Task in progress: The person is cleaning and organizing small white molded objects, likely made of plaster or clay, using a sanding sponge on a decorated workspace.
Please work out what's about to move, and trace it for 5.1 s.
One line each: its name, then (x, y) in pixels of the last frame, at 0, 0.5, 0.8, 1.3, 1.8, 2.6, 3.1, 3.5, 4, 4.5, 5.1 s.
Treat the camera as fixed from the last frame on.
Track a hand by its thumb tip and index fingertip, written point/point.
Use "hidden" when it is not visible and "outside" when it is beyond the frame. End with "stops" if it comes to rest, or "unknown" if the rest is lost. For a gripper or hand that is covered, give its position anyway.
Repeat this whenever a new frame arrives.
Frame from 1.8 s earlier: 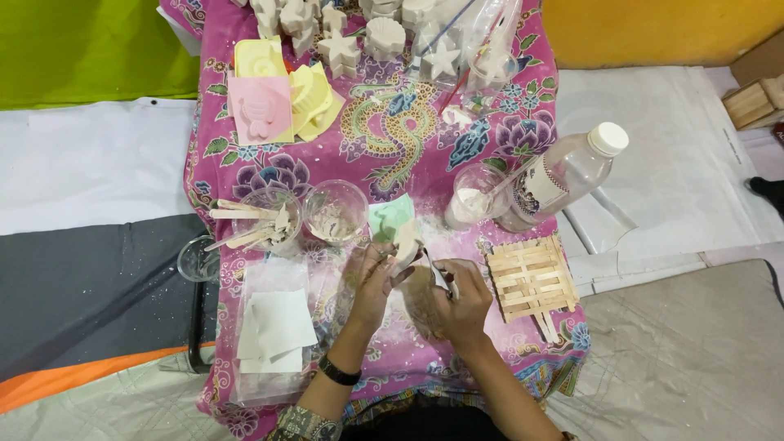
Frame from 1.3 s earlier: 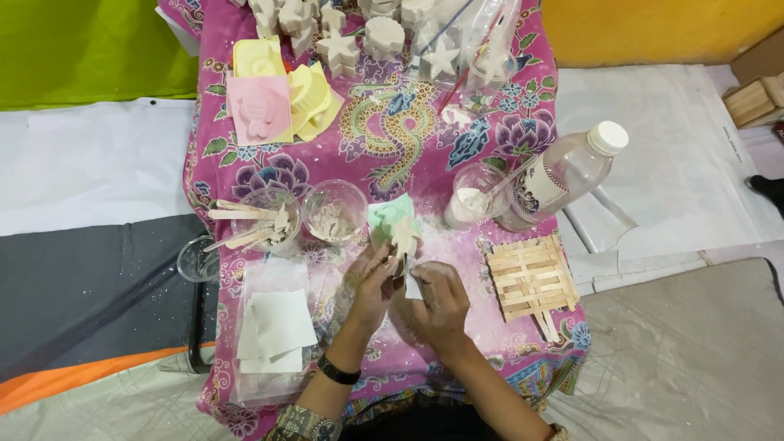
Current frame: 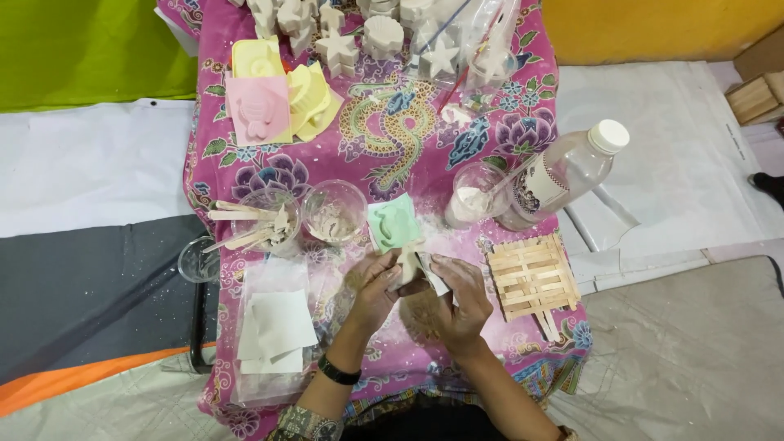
gray sanding sponge: (432, 274) (431, 277) (434, 267) (452, 270) (468, 256) (444, 271) (446, 271) (458, 277) (443, 278) (423, 288) (401, 284)
left hand: (388, 268)/(400, 250) (392, 266)/(407, 255) (397, 265)/(413, 254) (397, 266)/(413, 255) (412, 268)/(411, 249) (419, 275)/(405, 251) (421, 278)/(401, 251) (415, 271)/(403, 254) (421, 270)/(404, 248) (412, 275)/(407, 253) (411, 266)/(409, 256)
right hand: (442, 273)/(431, 269) (443, 276)/(428, 270) (450, 270)/(433, 260) (459, 269)/(450, 260) (476, 263)/(469, 247) (459, 266)/(441, 261) (461, 266)/(440, 260) (463, 267)/(446, 270) (450, 286)/(432, 267) (434, 297)/(419, 268) (409, 298)/(401, 270)

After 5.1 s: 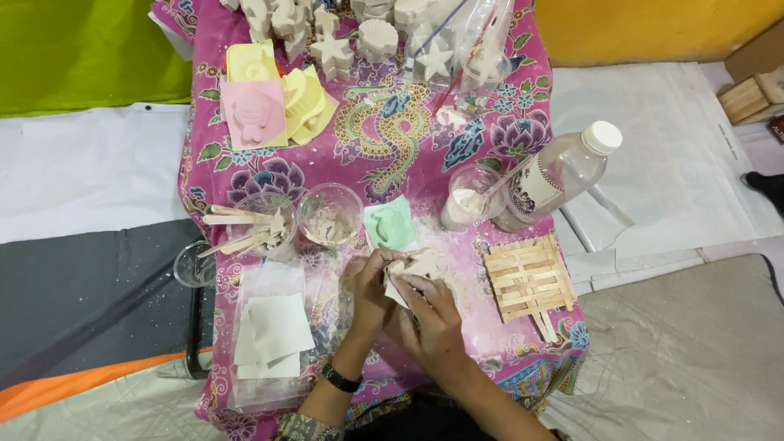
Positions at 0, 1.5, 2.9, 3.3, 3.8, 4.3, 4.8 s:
white plaster dolphin-like figure: (414, 266) (423, 277) (412, 282) (414, 285) (413, 286) (406, 288) (409, 300)
gray sanding sponge: (398, 289) (514, 294) stops
left hand: (408, 270)/(405, 260) (430, 298)/(414, 270) (413, 299)/(407, 281) (407, 295)/(405, 282) (377, 288)/(381, 281) (397, 305)/(388, 278) (391, 305)/(386, 284)
right hand: (406, 302)/(397, 275) (439, 291)/(441, 263) (438, 301)/(426, 293) (424, 314)/(430, 272) (426, 302)/(429, 276) (420, 305)/(421, 280) (425, 314)/(418, 289)

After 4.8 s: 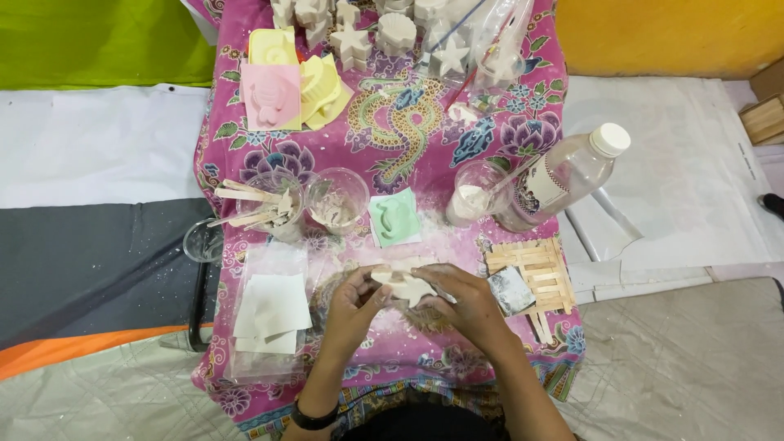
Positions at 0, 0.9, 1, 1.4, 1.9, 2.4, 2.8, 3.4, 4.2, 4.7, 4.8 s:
white plaster dolphin-like figure: (405, 285) (401, 277) (400, 277) (420, 268) (407, 279) (396, 259) (416, 181) (399, 17) (388, 15) stops
left hand: (388, 289)/(385, 269) (392, 286)/(384, 265) (392, 286)/(385, 265) (336, 269)/(346, 300) (397, 287)/(395, 272) (381, 265)/(382, 252) (376, 251)/(382, 254) (392, 255)/(386, 263) stops
right hand: (421, 300)/(415, 275) (406, 299)/(417, 256) (408, 293)/(413, 259) (423, 284)/(437, 254) (415, 295)/(424, 261) (411, 268)/(414, 242) (431, 197)/(441, 161) (402, 33)/outside (394, 35)/(407, 3) (402, 43)/(418, 10) (404, 38)/(415, 10)

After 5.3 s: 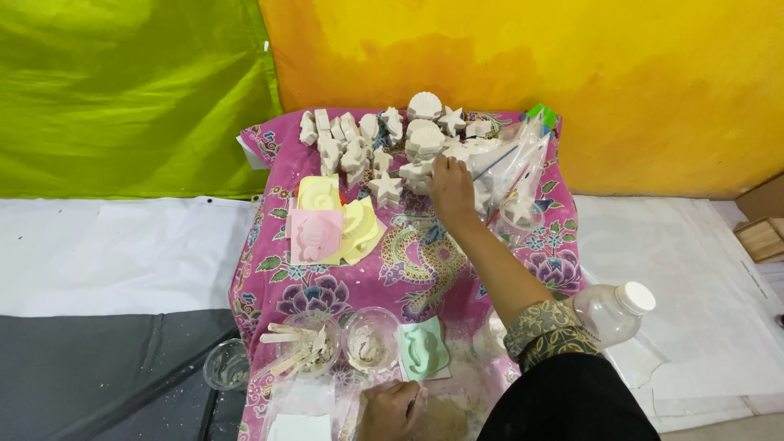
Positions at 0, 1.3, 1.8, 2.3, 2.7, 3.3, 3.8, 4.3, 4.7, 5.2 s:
left hand: (427, 392)/(414, 403) (414, 389)/(416, 361) (415, 390)/(412, 368) (418, 398)/(420, 384) (395, 388)/(395, 381) (398, 387)/(398, 387) (417, 397)/(418, 363) (427, 368)/(426, 349) (435, 364)/(434, 354) (426, 369)/(420, 353)
right hand: (426, 178)/(437, 166) (439, 317)/(427, 304) (420, 380)/(415, 348) (421, 379)/(418, 350) (410, 380)/(414, 347) (411, 385)/(412, 351) (429, 376)/(424, 340) (439, 373)/(434, 351) (441, 373)/(442, 354) (436, 375)/(429, 359)

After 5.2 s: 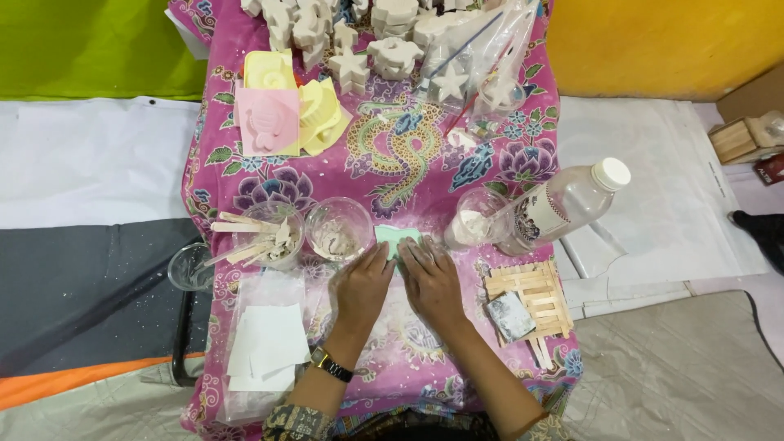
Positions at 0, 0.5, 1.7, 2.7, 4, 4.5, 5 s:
left hand: (394, 262)/(387, 246) (388, 258)/(387, 251) (401, 271)/(414, 268) (403, 283)/(409, 263) (406, 269)/(401, 268) (404, 271)/(399, 268) (400, 271)/(399, 264)
right hand: (402, 262)/(394, 247) (406, 265)/(395, 248) (414, 282)/(413, 279) (420, 269)/(418, 268) (416, 273)/(417, 273) (415, 268)/(418, 268) (410, 258)/(411, 258)

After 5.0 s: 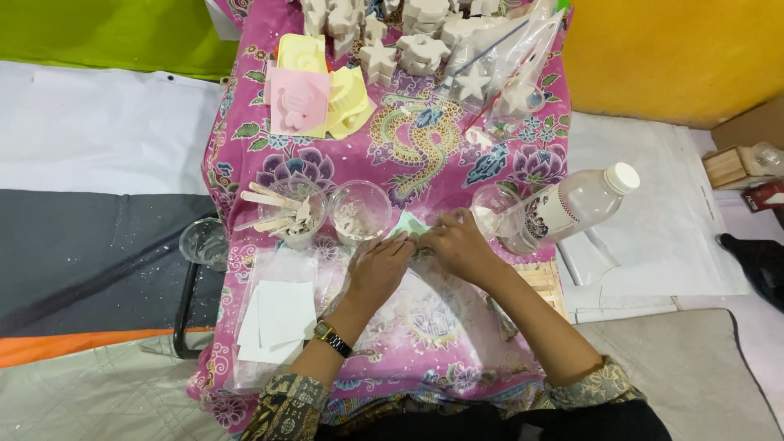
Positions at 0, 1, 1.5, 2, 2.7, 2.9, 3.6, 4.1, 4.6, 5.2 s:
mint green silicone mold: (410, 229) (414, 231) (414, 229) (417, 229) (419, 226) (403, 216) (411, 230) (411, 246) (393, 265) (403, 291)
left hand: (413, 259)/(413, 252) (410, 250)/(406, 247) (410, 244)/(402, 244) (429, 252)/(406, 236) (441, 242)/(418, 229) (425, 235)/(416, 233) (416, 238)/(404, 235) (423, 265)/(412, 275) (400, 288)/(393, 293) (397, 295)/(394, 270)
right hand: (424, 246)/(425, 247) (431, 245)/(428, 238) (432, 264)/(421, 252) (426, 261)/(420, 252) (426, 270)/(422, 259) (430, 268)/(423, 261) (433, 269)/(421, 253) (435, 271)/(425, 254) (432, 272)/(426, 248) (415, 291)/(428, 304)

